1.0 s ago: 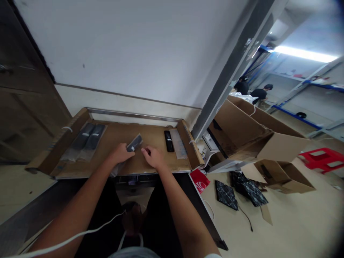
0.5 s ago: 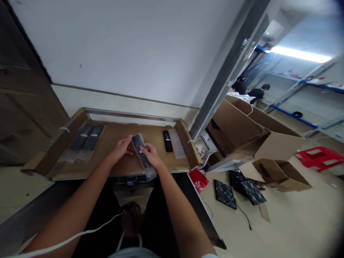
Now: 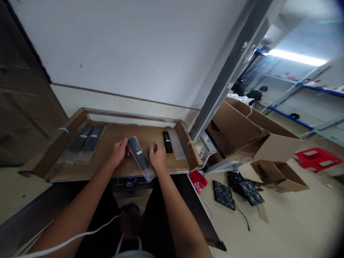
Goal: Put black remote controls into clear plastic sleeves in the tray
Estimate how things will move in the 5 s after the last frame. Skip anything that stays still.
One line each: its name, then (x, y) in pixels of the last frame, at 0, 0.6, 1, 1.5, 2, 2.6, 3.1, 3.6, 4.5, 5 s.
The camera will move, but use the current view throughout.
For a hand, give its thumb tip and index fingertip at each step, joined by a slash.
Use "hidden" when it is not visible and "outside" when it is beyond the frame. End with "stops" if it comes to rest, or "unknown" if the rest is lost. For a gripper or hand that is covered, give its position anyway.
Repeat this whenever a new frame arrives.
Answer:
black remote control: (139, 153) (139, 153) (139, 153) (138, 153) (138, 152) (150, 144) (142, 146) (144, 150) (164, 140) (158, 140)
clear plastic sleeve: (141, 158) (141, 158) (141, 158) (141, 158) (140, 157) (149, 147) (140, 144) (140, 140) (128, 153) (131, 157)
left hand: (128, 139)/(128, 147) (128, 138)/(128, 147) (128, 139)/(128, 147) (128, 139)/(128, 147) (128, 138)/(128, 146) (147, 129)/(146, 138) (144, 124)/(133, 130) (147, 121)/(138, 126) (110, 141)/(110, 144) (113, 142)/(113, 145)
right hand: (151, 147)/(152, 144) (150, 147)/(151, 146) (163, 147)/(165, 142) (165, 148)/(165, 142) (140, 154)/(141, 151) (141, 156)/(143, 151) (143, 159)/(144, 156) (140, 159)/(143, 154) (161, 145)/(167, 138) (158, 142)/(161, 135)

